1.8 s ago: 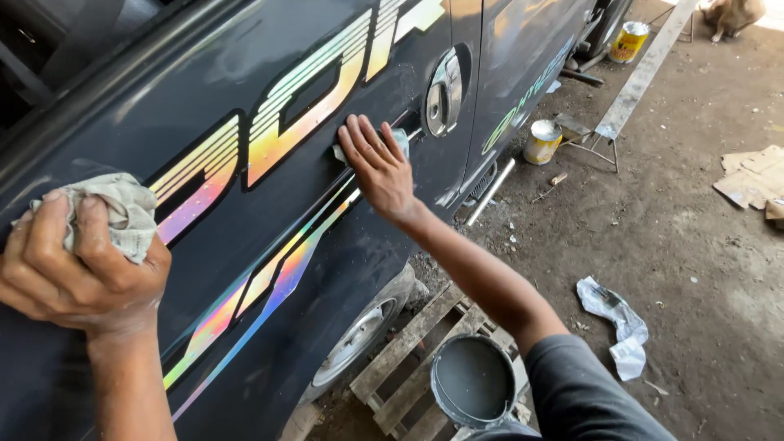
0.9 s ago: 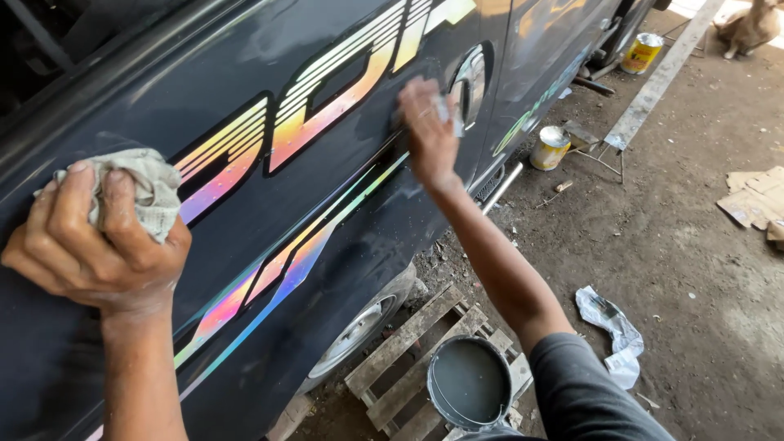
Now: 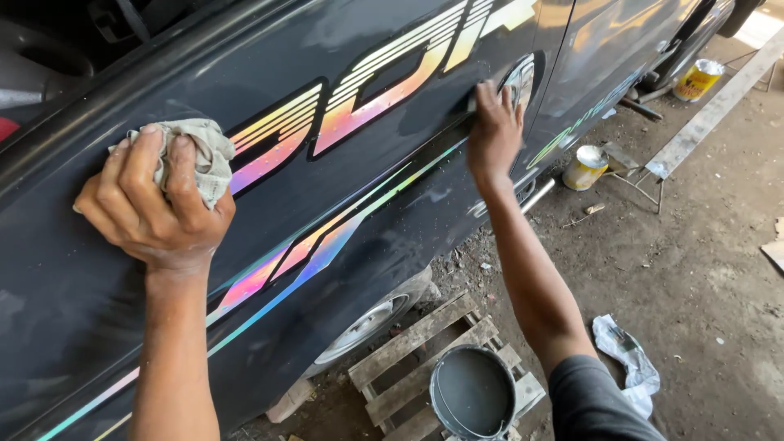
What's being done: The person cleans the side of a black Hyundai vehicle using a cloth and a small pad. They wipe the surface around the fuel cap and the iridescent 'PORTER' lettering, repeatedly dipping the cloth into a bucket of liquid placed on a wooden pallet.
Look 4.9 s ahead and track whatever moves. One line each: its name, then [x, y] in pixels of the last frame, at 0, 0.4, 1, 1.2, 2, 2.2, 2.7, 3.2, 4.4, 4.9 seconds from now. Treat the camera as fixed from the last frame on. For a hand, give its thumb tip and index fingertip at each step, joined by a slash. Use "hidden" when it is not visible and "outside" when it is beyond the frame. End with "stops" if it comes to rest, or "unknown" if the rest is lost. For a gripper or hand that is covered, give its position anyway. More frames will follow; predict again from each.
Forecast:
crumpled off-white cloth: [192, 157] [186, 149] [192, 154] [191, 153] [185, 163] [188, 161] [187, 163] [192, 155] [177, 154] [175, 150]
small dark green-grey sanding pad: [496, 98] [456, 103] [461, 109] [448, 126] [462, 115] [488, 104] [473, 110] [458, 124] [463, 110] [472, 113]
left hand: [185, 157]/[181, 144] [189, 158]/[174, 144] [194, 156]/[177, 146] [188, 154]/[175, 143] [181, 166]/[173, 146] [176, 163]/[174, 151] [183, 160]/[177, 149] [184, 160]/[176, 142] [178, 174]/[159, 142] [176, 172]/[156, 142]
right hand: [485, 110]/[482, 81] [440, 117]/[432, 91] [439, 122]/[429, 101] [441, 126]/[432, 100] [451, 125]/[445, 95] [456, 108]/[447, 80] [461, 121]/[443, 94] [449, 131]/[435, 106] [447, 116]/[432, 95] [445, 116]/[437, 85]

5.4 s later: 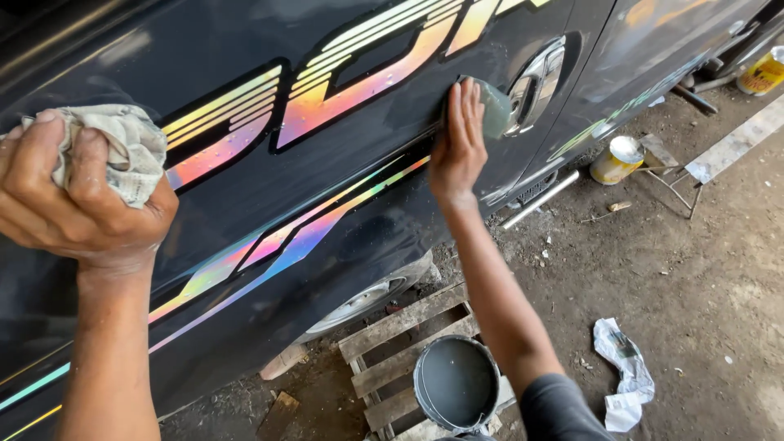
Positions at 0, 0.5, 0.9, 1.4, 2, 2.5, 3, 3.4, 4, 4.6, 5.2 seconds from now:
crumpled off-white cloth: [116, 147] [103, 154] [90, 158] [79, 158] [100, 154] [95, 154] [83, 148] [82, 154] [91, 164] [83, 171] [376, 118]
small dark green-grey sanding pad: [486, 109] [456, 104] [480, 92] [473, 95] [492, 90] [445, 109] [472, 108] [460, 122] [439, 143] [445, 118] [509, 320]
left hand: [122, 161]/[92, 132] [107, 165]/[78, 141] [91, 164]/[65, 142] [78, 159]/[58, 141] [96, 161]/[72, 146] [97, 169]/[66, 145] [84, 166]/[44, 136] [86, 170]/[46, 138] [97, 170]/[59, 147] [99, 176]/[55, 162] [399, 115]/[395, 80]
right hand: [442, 116]/[440, 81] [437, 124]/[431, 92] [446, 99]/[438, 79] [453, 102]/[438, 77] [447, 98]/[435, 72] [422, 104]/[413, 85] [433, 108]/[420, 81] [456, 117]/[453, 84] [417, 127]/[420, 91] [415, 121]/[415, 86] [516, 329]/[509, 307]

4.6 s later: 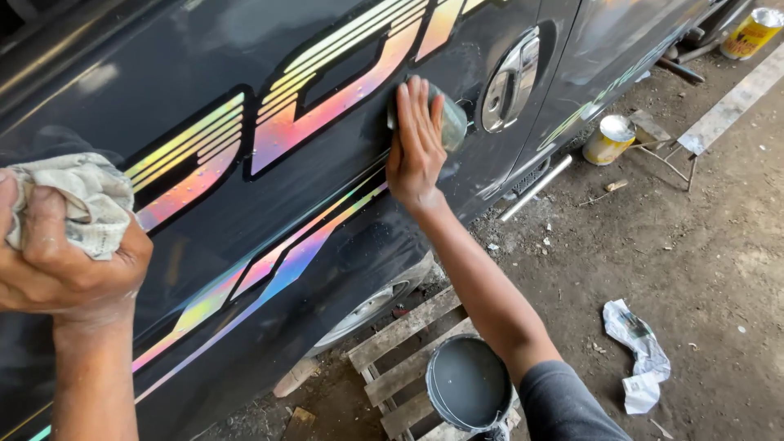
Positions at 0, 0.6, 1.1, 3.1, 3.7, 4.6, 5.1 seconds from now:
crumpled off-white cloth: [81, 200] [373, 123] [445, 73] [39, 113] [39, 68] [75, 60] [80, 61]
small dark green-grey sanding pad: [441, 119] [519, 315] hidden [470, 253] [435, 85] [429, 59] [428, 95]
left hand: [97, 204]/[52, 193] [395, 119]/[389, 84] [502, 72]/[522, 46] [54, 133]/[18, 71] outside/[3, 37] [28, 87]/[23, 37] [43, 73]/[40, 27]
right hand: [411, 123]/[409, 89] [527, 324]/[518, 302] [500, 389]/[481, 375] [465, 262]/[466, 254] [409, 100]/[403, 54] [438, 86]/[434, 35] [419, 110]/[411, 52]

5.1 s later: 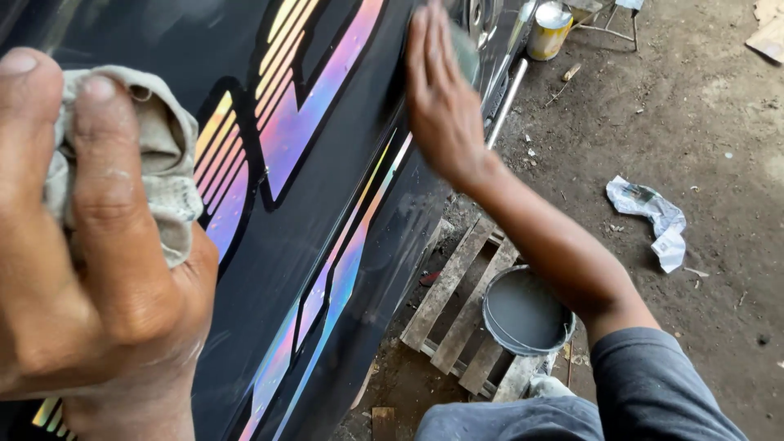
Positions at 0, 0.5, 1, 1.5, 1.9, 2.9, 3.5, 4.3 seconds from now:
crumpled off-white cloth: [147, 157] [135, 167] [135, 181] [139, 168] [126, 160] [114, 183] [143, 162] [119, 153]
small dark green-grey sanding pad: [457, 51] [451, 46] [481, 10] hidden hidden [456, 49] [407, 44] hidden
left hand: [101, 196]/[85, 127] [79, 215]/[67, 155] [64, 228]/[68, 161] [52, 217]/[57, 151] [43, 220]/[59, 153] [40, 211]/[40, 152] [62, 209]/[64, 147] [38, 199]/[57, 137]
right hand: [447, 73]/[426, 9] [458, 17]/[454, 16] [475, 17]/outside [436, 70]/[414, 2] [431, 71]/outside [464, 43]/[468, 39] [435, 44]/outside [431, 68]/outside

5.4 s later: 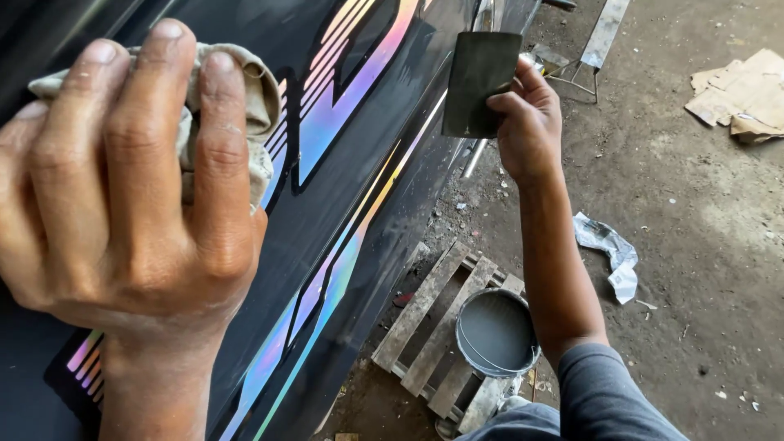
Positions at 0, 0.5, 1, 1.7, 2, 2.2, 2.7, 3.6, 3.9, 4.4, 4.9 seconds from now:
crumpled off-white cloth: [245, 116] [252, 120] [248, 114] [254, 124] [253, 122] [257, 117] [242, 124] [248, 125] [244, 126] [338, 153] [444, 52]
small dark green-grey sanding pad: [480, 83] [458, 42] [466, 59] [478, 85] [472, 76] [438, 41] hidden hidden hidden [508, 305] [518, 386]
left hand: [172, 146]/[191, 95] [188, 149]/[202, 101] [169, 153]/[186, 103] [181, 154]/[196, 103] [184, 152]/[197, 103] [185, 154]/[201, 102] [175, 166]/[190, 114] [176, 161]/[191, 112] [179, 157]/[190, 106] [365, 146]/[367, 122] [497, 42]/[500, 28]
right hand: [492, 103]/[493, 52] [459, 66]/[471, 23] [448, 71]/[449, 12] [482, 66]/[475, 61] [478, 55]/[478, 42] [449, 52]/[454, 16] [447, 62]/[454, 9] [440, 81]/[446, 21] [442, 89]/[446, 28] [515, 301]/[503, 289] [528, 386]/[525, 372]

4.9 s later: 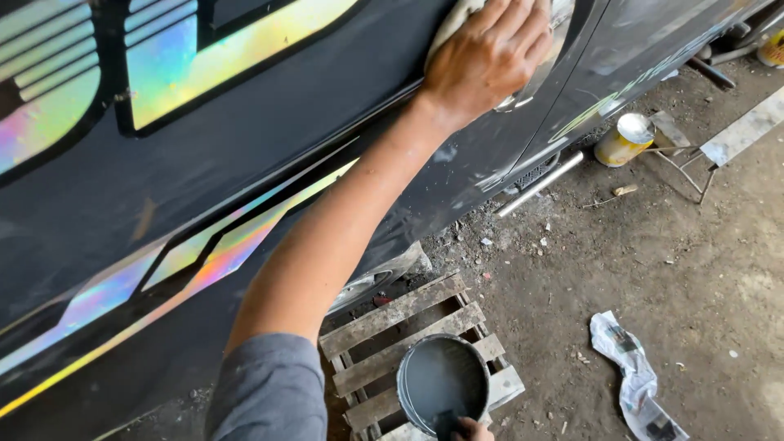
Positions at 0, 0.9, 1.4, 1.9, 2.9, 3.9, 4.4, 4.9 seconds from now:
crumpled off-white cloth: [456, 25] hidden hidden outside outside outside outside outside
small dark green-grey sanding pad: [446, 424] [471, 418] [460, 391] [470, 130] hidden outside outside outside
left hand: [528, 35]/[531, 16] outside unknown
right hand: [456, 430]/[461, 415] [474, 425]/[474, 425] [448, 405]/[452, 397] [475, 143]/[467, 121] [475, 20]/outside [509, 8]/outside [476, 13]/outside [482, 50]/outside

